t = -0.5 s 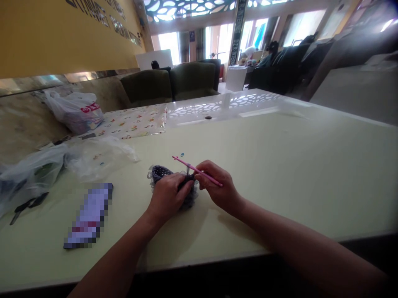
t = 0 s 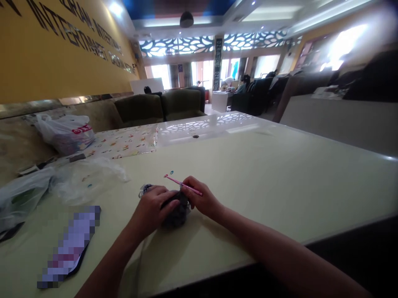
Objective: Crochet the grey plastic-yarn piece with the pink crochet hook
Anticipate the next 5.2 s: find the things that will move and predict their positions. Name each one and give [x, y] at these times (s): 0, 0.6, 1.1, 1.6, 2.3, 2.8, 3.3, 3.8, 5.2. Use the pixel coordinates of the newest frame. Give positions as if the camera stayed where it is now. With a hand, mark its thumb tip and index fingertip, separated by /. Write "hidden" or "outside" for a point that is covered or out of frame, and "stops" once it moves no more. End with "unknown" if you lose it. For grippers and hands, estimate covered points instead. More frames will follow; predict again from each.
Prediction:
grey crocheted piece: [171, 209] [167, 215] [171, 214] [173, 213] [172, 214] [170, 219] [171, 218] [178, 217] [171, 235]
pink crochet hook: [183, 185] [186, 186] [188, 186] [194, 182] [211, 176] [188, 205] [203, 196] [201, 201] [198, 203]
left hand: [177, 200]/[179, 194] [158, 205]/[161, 200] [187, 232]/[193, 211] [184, 231]/[193, 215] [186, 233]/[194, 214] [153, 211]/[153, 191] [152, 209]/[157, 204] [179, 214]/[185, 200] [184, 197]/[184, 205]
right hand: [181, 187]/[185, 192] [183, 187]/[188, 191] [184, 185]/[189, 192] [192, 183]/[196, 187] [209, 179]/[199, 184] [193, 221]/[195, 224] [200, 204]/[199, 207] [191, 216]/[198, 208] [191, 213]/[199, 214]

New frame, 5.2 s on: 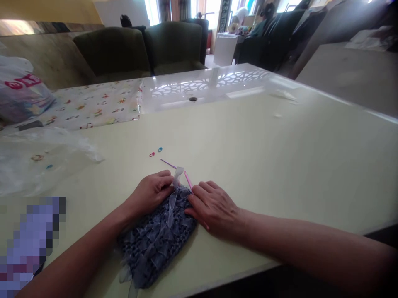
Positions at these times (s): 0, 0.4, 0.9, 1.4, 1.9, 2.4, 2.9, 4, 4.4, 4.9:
grey crocheted piece: [157, 237] [161, 233] [163, 235] [163, 235] [160, 237] [161, 236] [175, 231] [167, 212] [168, 211] [161, 201]
pink crochet hook: [193, 194] [201, 192] [200, 191] [201, 186] [198, 192] [201, 197] [211, 195] [192, 187] [180, 203] [212, 191]
left hand: [175, 186]/[175, 194] [172, 189]/[173, 183] [178, 195]/[167, 202] [179, 198]/[172, 204] [179, 196]/[185, 194] [165, 225]/[183, 187] [163, 237]/[173, 226] [154, 222]/[154, 223] [152, 218]/[146, 217] [137, 190]/[141, 196]
right hand: [183, 208]/[194, 207] [192, 195]/[193, 197] [188, 199]/[191, 197] [186, 200]/[189, 189] [182, 213]/[191, 199] [185, 209]/[197, 205] [193, 192]/[204, 200] [191, 216]/[181, 208] [188, 225]/[179, 225] [199, 195]/[191, 193]

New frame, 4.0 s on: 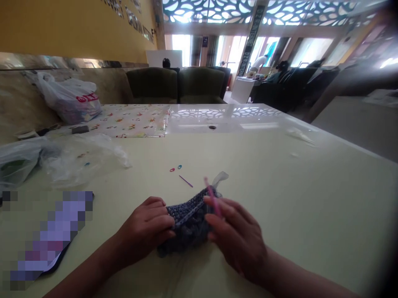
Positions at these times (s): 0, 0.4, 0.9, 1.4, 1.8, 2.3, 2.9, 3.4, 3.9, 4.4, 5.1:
grey crocheted piece: [188, 223] [186, 225] [177, 215] [175, 214] [174, 213] [196, 195] [187, 206] [170, 210] [170, 214] [173, 220] [189, 217]
pink crochet hook: [215, 204] [198, 219] [231, 213] [217, 215] [229, 200] [227, 212] [219, 216] [249, 214] [232, 219] [205, 191] [217, 187]
left hand: [174, 232]/[173, 232] [171, 227]/[165, 226] [160, 198]/[160, 206] [165, 198]/[168, 195] [186, 196]/[179, 198] [188, 193]/[187, 190] [191, 206]/[192, 191] [179, 192]/[181, 184] [181, 193]/[186, 187] [186, 203]/[189, 186] [191, 206]/[179, 218]
right hand: [212, 232]/[204, 222] [204, 243]/[195, 241] [218, 214]/[212, 211] [208, 219]/[202, 218] [220, 200]/[213, 202] [209, 216]/[211, 211] [203, 227]/[204, 218] [243, 218]/[228, 215] [222, 218]/[207, 222] [195, 192]/[190, 189] [208, 191]/[200, 185]

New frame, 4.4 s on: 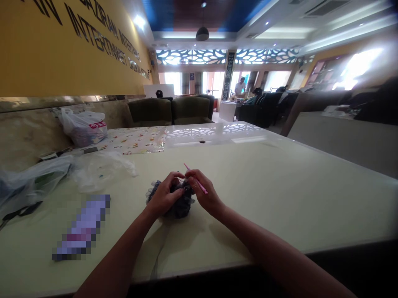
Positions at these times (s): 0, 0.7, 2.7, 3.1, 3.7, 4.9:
grey crocheted piece: [175, 200] [186, 196] hidden [211, 174] [205, 174] [203, 176]
pink crochet hook: [195, 178] [203, 175] hidden [231, 162] [219, 167] [220, 176]
grey ribbon yarn strand: [159, 252] [159, 252] hidden [160, 229] [165, 200] [157, 247]
left hand: [184, 189]/[185, 179] [187, 189]/[179, 199] unknown
right hand: [189, 178]/[186, 179] [197, 178]/[192, 175] unknown

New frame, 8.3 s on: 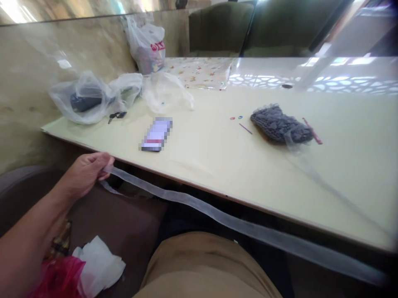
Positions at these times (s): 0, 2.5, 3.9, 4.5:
grey crocheted piece: [280, 126] [280, 126] [240, 139] [251, 127]
pink crochet hook: [312, 131] [312, 131] [265, 118] [298, 104]
grey ribbon yarn strand: [199, 205] outside [304, 165] [304, 165]

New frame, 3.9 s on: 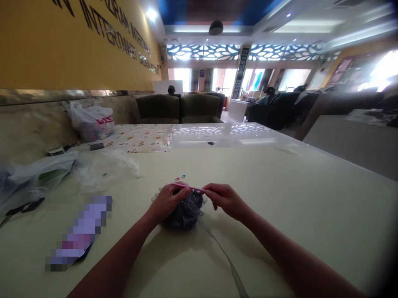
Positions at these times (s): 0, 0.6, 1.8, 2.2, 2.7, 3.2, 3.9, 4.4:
grey crocheted piece: [182, 210] [189, 193] [217, 195] [207, 202] [195, 202] [196, 199] [191, 197] [193, 189]
pink crochet hook: [194, 189] [211, 174] [231, 161] [225, 168] [209, 179] [204, 180] [198, 188] [207, 179]
grey ribbon yarn strand: [224, 252] [224, 252] [224, 252] [224, 252] [224, 252] [224, 252] [199, 241] [156, 206]
left hand: [190, 187]/[193, 192] [166, 201]/[164, 202] [152, 176]/[150, 170] [177, 168]/[175, 167] [185, 196]/[192, 202] [203, 194]/[193, 191] [177, 181]/[178, 172] [146, 161]/[148, 162]
right hand: [203, 190]/[200, 196] [218, 179]/[214, 181] [235, 168]/[231, 169] [228, 172]/[224, 175] [220, 180]/[214, 187] [214, 184]/[212, 192] [210, 189]/[207, 196] [215, 180]/[215, 188]

